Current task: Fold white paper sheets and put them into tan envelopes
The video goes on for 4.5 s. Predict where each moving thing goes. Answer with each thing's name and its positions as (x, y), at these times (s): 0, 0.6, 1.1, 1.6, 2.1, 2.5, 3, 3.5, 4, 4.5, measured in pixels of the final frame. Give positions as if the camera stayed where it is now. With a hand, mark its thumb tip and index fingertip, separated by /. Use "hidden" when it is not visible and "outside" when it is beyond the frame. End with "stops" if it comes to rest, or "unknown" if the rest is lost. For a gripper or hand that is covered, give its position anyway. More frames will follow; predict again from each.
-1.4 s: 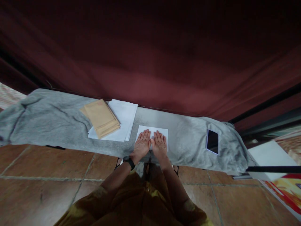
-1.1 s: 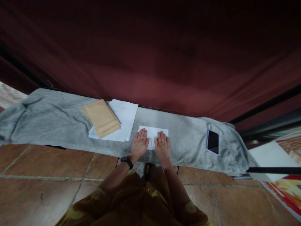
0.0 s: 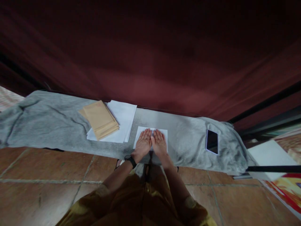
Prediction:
folded white paper sheet: (151, 139) (152, 139) (152, 140) (152, 139) (152, 139) (152, 140) (152, 140) (153, 140) (160, 129) (153, 140)
left hand: (150, 139)/(151, 132) (146, 136)/(144, 128) (142, 135)/(140, 128) (149, 142)/(149, 133) (145, 141)/(145, 132) (145, 141)/(141, 133) (139, 142)/(137, 135) (142, 140)/(140, 136) (142, 134)/(141, 134) (143, 141)/(143, 131)
right hand: (153, 138)/(153, 133) (156, 136)/(160, 130) (161, 137)/(166, 131) (159, 140)/(163, 133) (155, 142)/(157, 134) (160, 142)/(164, 135) (163, 143)/(168, 136) (148, 154)/(151, 143) (164, 137)/(158, 134) (157, 150)/(153, 154)

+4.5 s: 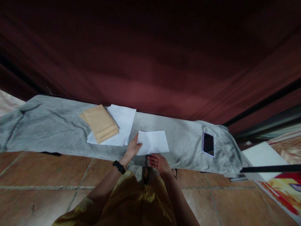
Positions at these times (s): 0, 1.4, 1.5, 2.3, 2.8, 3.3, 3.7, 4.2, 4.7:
left hand: (143, 144)/(142, 134) (146, 146)/(145, 137) (150, 146)/(150, 137) (149, 143)/(152, 135) (146, 141)/(144, 133) (145, 141)/(143, 133) (151, 147)/(155, 138) (151, 144)/(153, 136) (153, 144)/(153, 135)
right hand: (156, 152)/(152, 156) (159, 152)/(161, 144) (159, 152)/(161, 143) (150, 139)/(150, 133) (157, 140)/(159, 133) (162, 141)/(167, 135) (151, 140)/(150, 134) (153, 139)/(153, 133) (160, 141)/(162, 134)

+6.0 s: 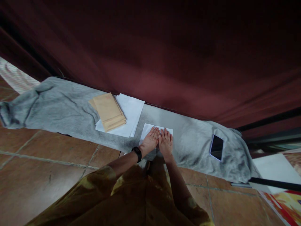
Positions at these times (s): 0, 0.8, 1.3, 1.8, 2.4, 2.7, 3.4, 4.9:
left hand: (158, 140)/(160, 132) (156, 137)/(156, 128) (149, 134)/(148, 125) (156, 138)/(159, 131) (156, 134)/(157, 128) (152, 134)/(151, 126) (146, 141)/(144, 132) (152, 154)/(153, 142)
right hand: (160, 137)/(161, 131) (163, 137)/(166, 130) (169, 139)/(174, 133) (158, 137)/(159, 130) (160, 135)/(161, 128) (164, 135)/(168, 129) (174, 144)/(178, 138) (172, 140)/(171, 142)

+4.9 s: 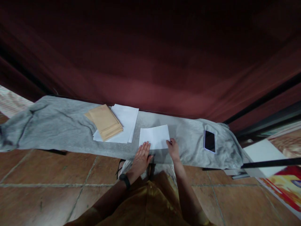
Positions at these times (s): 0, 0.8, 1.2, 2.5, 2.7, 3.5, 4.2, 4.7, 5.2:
folded white paper sheet: (154, 137) (153, 143) (154, 145) (155, 136) (155, 136) (154, 138) stops
left hand: (151, 156)/(150, 145) (138, 156)/(146, 147) (140, 152)/(147, 147) (144, 141)/(145, 135) (145, 140)/(144, 132) (144, 142)/(142, 134) (145, 141)/(146, 136) (155, 152)/(153, 141) (153, 153)/(152, 142)
right hand: (168, 139)/(167, 142) (161, 158)/(157, 157) (166, 160)/(160, 150) (164, 144)/(162, 143) (163, 142)/(163, 141) (164, 143)/(164, 139) (152, 147)/(153, 140) (151, 151)/(150, 142) (155, 150)/(158, 141)

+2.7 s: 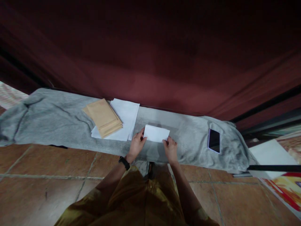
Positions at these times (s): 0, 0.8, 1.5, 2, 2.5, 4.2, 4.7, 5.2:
left hand: (145, 138)/(145, 129) (145, 140)/(143, 132) (146, 139)/(147, 133) (155, 151)/(154, 139) (154, 151)/(153, 140) (154, 153)/(155, 142) (153, 153)/(154, 142) (155, 151)/(155, 140)
right hand: (165, 140)/(165, 139) (166, 142)/(166, 137) (153, 146)/(154, 138) (152, 150)/(151, 140) (156, 148)/(160, 140) unknown

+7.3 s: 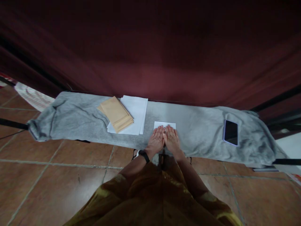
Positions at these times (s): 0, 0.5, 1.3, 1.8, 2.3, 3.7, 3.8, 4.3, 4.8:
left hand: (163, 138)/(165, 129) (166, 142)/(163, 130) (160, 139)/(156, 129) (167, 134)/(165, 125) (163, 134)/(164, 126) (164, 136)/(164, 127) (166, 138)/(166, 129) (162, 142)/(164, 132) (161, 143)/(158, 132)
right hand: (165, 135)/(166, 128) (170, 137)/(173, 128) (174, 137)/(177, 129) (175, 137)/(177, 129) (161, 130)/(162, 124) (172, 132)/(175, 125) (172, 133)/(175, 125) (164, 141)/(166, 133) (169, 142)/(173, 133)

